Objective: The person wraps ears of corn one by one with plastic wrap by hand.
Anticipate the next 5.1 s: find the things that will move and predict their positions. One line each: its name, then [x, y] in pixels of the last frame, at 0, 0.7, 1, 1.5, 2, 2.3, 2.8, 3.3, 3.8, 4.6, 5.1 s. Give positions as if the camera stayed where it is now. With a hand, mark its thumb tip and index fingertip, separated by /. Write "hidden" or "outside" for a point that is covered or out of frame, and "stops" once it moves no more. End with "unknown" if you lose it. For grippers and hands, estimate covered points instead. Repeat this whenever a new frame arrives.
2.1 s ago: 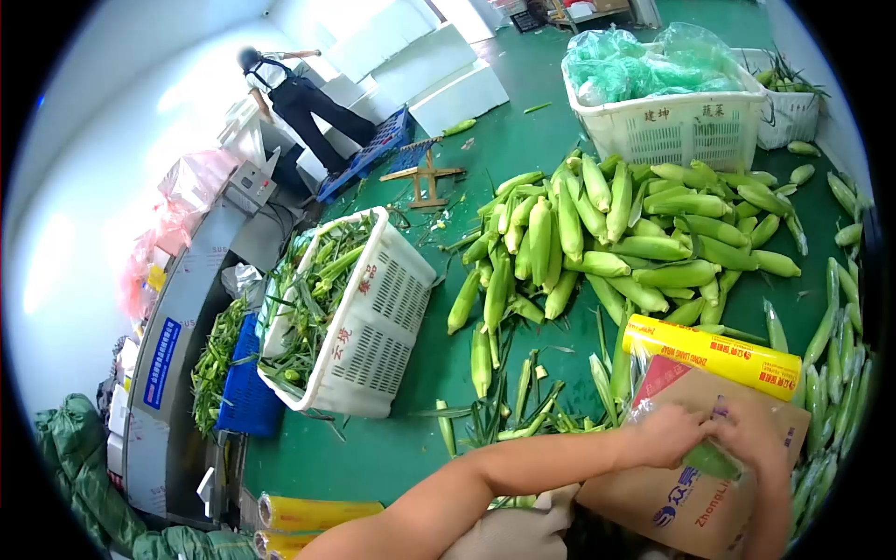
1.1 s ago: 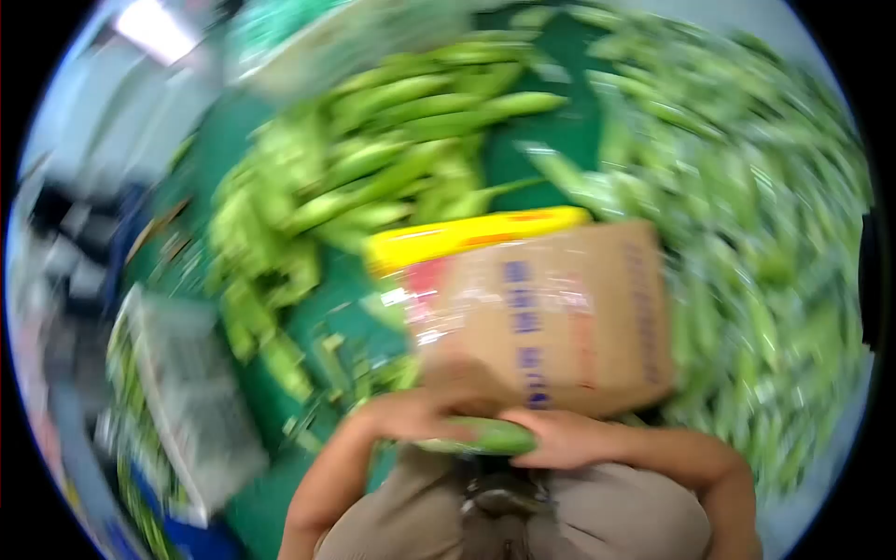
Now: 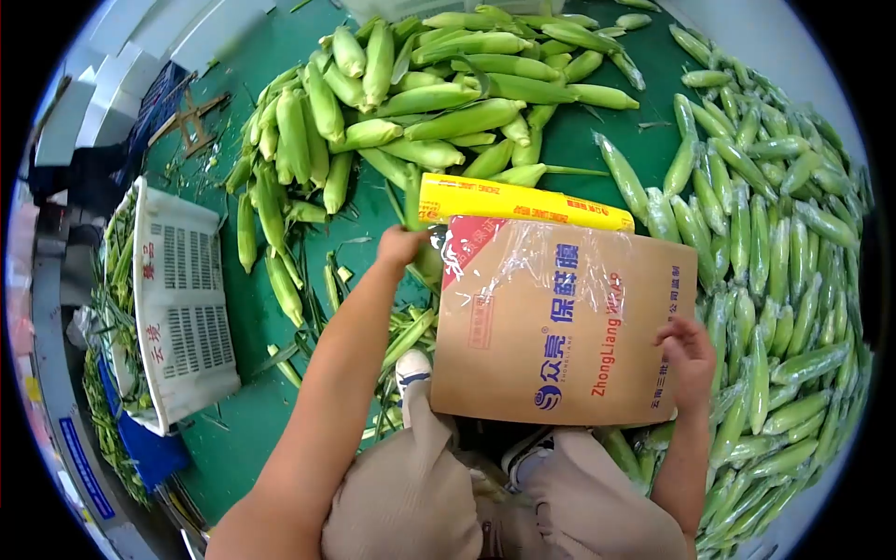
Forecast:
ear of corn: [424, 258] [587, 272] [561, 268] [544, 298] [530, 269] [547, 263] [574, 350] [524, 448] [477, 443] [496, 391] [489, 469]
left hand: [425, 231]/[409, 228] [546, 294]/[584, 245] [540, 292]/[552, 235] [446, 291]/[450, 289] [541, 208]/[536, 160] [548, 296]/[582, 249] [532, 369]/[570, 326] [477, 478]/[511, 447] [449, 446]/[447, 421] [399, 345]/[456, 319] [419, 426]/[440, 431]
right hand: [665, 341]/[672, 316] [659, 330]/[662, 321] [579, 293]/[592, 247] [574, 338]/[588, 287] [547, 323]/[565, 267] [565, 299]/[578, 238] [555, 308]/[532, 273] [542, 321]/[533, 271] [502, 481]/[505, 432] [527, 407]/[547, 351] [514, 486]/[514, 429]

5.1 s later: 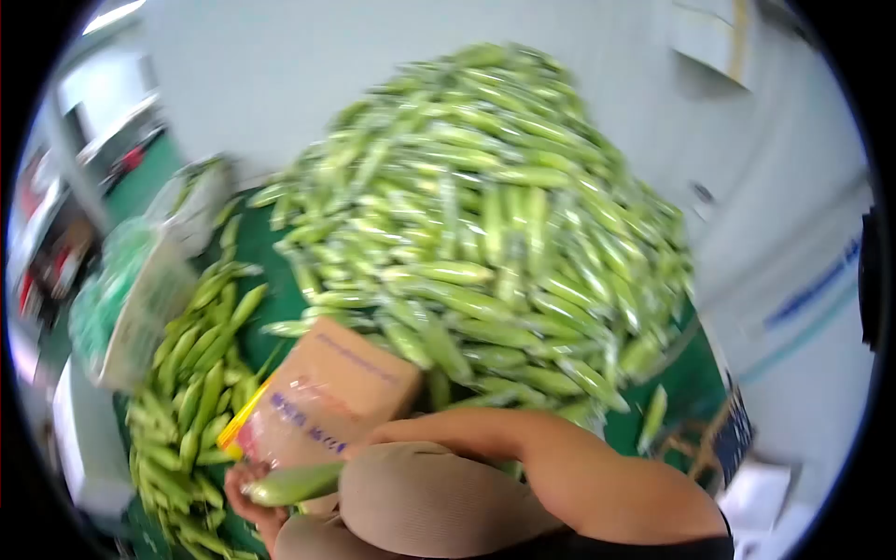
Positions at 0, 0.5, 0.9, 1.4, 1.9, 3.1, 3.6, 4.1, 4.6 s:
ear of corn: [297, 484] [294, 478] [295, 457] [603, 197] hidden hidden hidden hidden hidden
ear of corn: hidden hidden hidden hidden hidden outside outside outside [209, 410]
left hand: [225, 477]/[245, 480] [242, 474]/[238, 462] [257, 464]/[263, 449] [322, 485]/[322, 469] [325, 503]/[327, 490] outside outside outside [249, 442]/[219, 413]
right hand: [351, 487]/[316, 468] [352, 482]/[323, 474] [352, 459]/[352, 450] [589, 215]/[586, 223] [375, 381]/[365, 389] [363, 420]/[362, 428] [363, 407]/[366, 420] [365, 439]/[366, 443] [337, 372]/[310, 359]

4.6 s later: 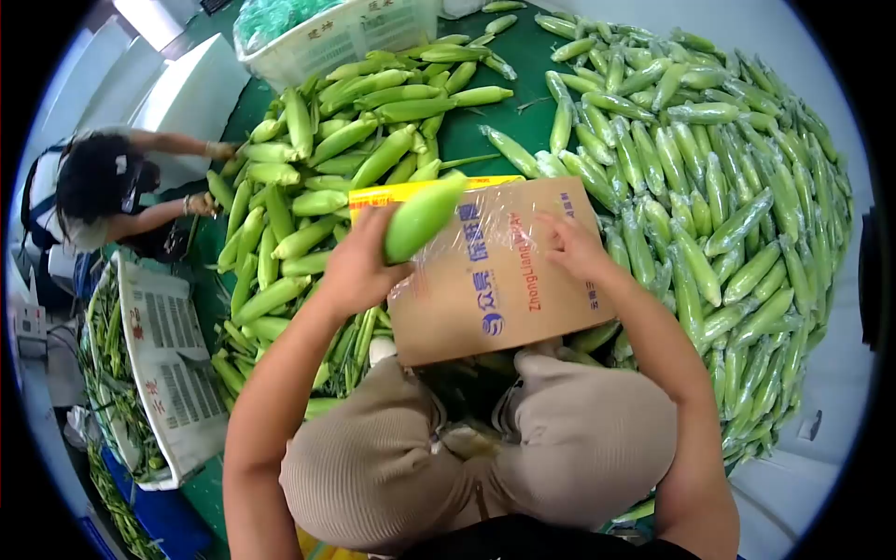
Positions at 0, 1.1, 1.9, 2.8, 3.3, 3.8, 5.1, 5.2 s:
ear of corn: [423, 217] [436, 204] [452, 219] [472, 235] [498, 337] [432, 362] hidden hidden
left hand: [407, 266]/[397, 205] [408, 289]/[375, 246] [449, 241]/[435, 218] [453, 266]/[460, 232] [458, 361]/[474, 332] [453, 364]/[463, 365] [292, 295]/[271, 314] [298, 283]/[269, 304]
right hand: [549, 258]/[536, 222] [480, 238]/[473, 198] [469, 246]/[472, 199] [467, 209]/[454, 189] [455, 238]/[438, 208] [488, 388]/[470, 346] [679, 184]/[686, 165] [577, 231]/[597, 200]

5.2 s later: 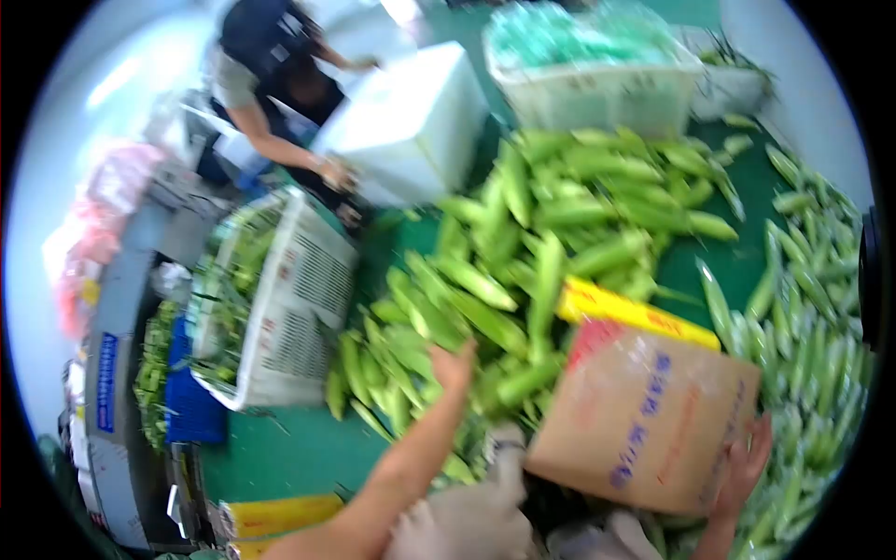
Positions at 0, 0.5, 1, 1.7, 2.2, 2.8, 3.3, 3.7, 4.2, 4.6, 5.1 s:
ear of corn: [437, 322] [658, 349] [704, 363] [683, 375] [652, 364] [624, 405] [639, 377] [660, 436] [558, 530] [577, 480] [697, 462]
left hand: [473, 341]/[433, 339] [597, 373]/[605, 319] [643, 380]/[667, 345] [650, 403]/[667, 352] [570, 376]/[576, 365] [620, 406]/[620, 365] [635, 403]/[659, 374] [616, 431]/[640, 407] [528, 524]/[549, 505] [573, 464]/[597, 451] [642, 358]/[644, 346]
right hand: [735, 444]/[765, 417] [692, 460]/[714, 415] [714, 418]/[712, 407] [675, 373]/[693, 358] [657, 398]/[681, 369] [629, 431]/[652, 391] [649, 412]/[664, 382] [646, 388]/[642, 356] [632, 399]/[635, 359] [585, 521]/[599, 476] [603, 494]/[596, 478]

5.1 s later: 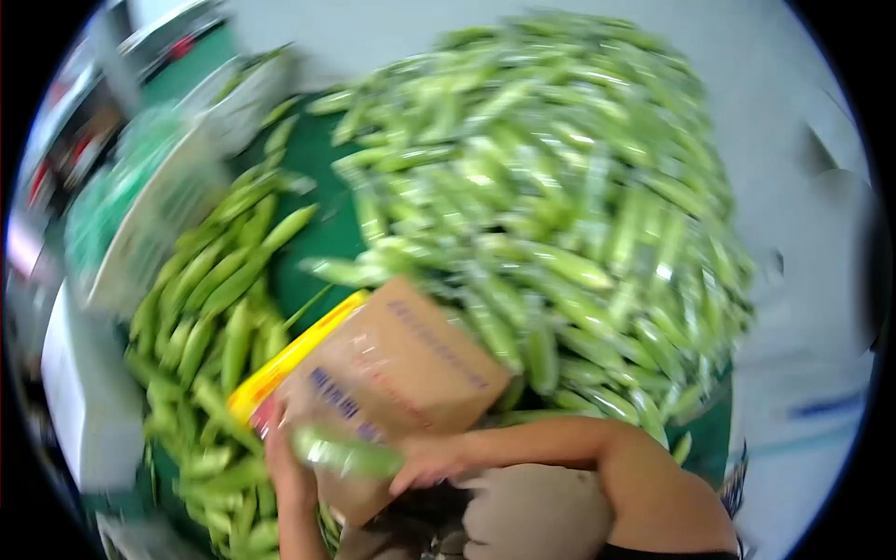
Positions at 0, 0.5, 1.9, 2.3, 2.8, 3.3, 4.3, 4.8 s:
ear of corn: [210, 497] [210, 497] [350, 377] [321, 380] [364, 419] [343, 391] [420, 520] [328, 444]
left hand: [276, 418]/[282, 400] [190, 485]/[191, 512] [341, 406]/[319, 381] [310, 464]/[284, 442] [334, 460]/[318, 445] [319, 418]/[300, 384] [375, 559]/[378, 514] [277, 415]/[292, 407]
right hand: [404, 488]/[388, 485] [473, 230]/[469, 221] [360, 378]/[346, 353] [352, 387]/[332, 352] [368, 427]/[343, 389] [324, 416]/[313, 386] [437, 528]/[407, 502] [396, 488]/[361, 457]

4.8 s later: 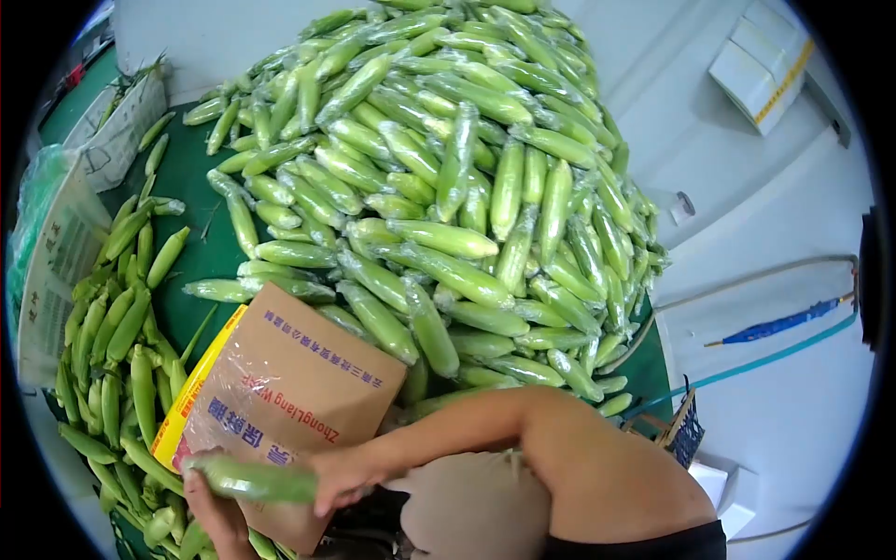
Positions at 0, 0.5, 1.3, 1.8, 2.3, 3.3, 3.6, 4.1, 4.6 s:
yellow plastic wrap roll: [197, 385] [197, 385] [197, 385] [197, 385] [197, 385] [162, 407] [129, 458] stops
ear of corn: [143, 392] [147, 462] [208, 408] [216, 412] [205, 427] [198, 434] [208, 441] [269, 455] [342, 539]
left hand: [188, 468]/[200, 455] [177, 469]/[156, 476] [213, 442]/[183, 406] [223, 440]/[197, 404] [234, 491]/[191, 481] [159, 425]/[133, 411] [223, 457]/[199, 431] [282, 483]/[255, 446] [367, 546]/[350, 505]
right hand: [328, 514]/[285, 489] [328, 289]/[324, 260] [283, 366]/[274, 355] [272, 364]/[261, 358] [242, 413]/[206, 386] [229, 429]/[184, 399] [223, 454]/[199, 437] [241, 448]/[208, 442] [296, 507]/[258, 492]

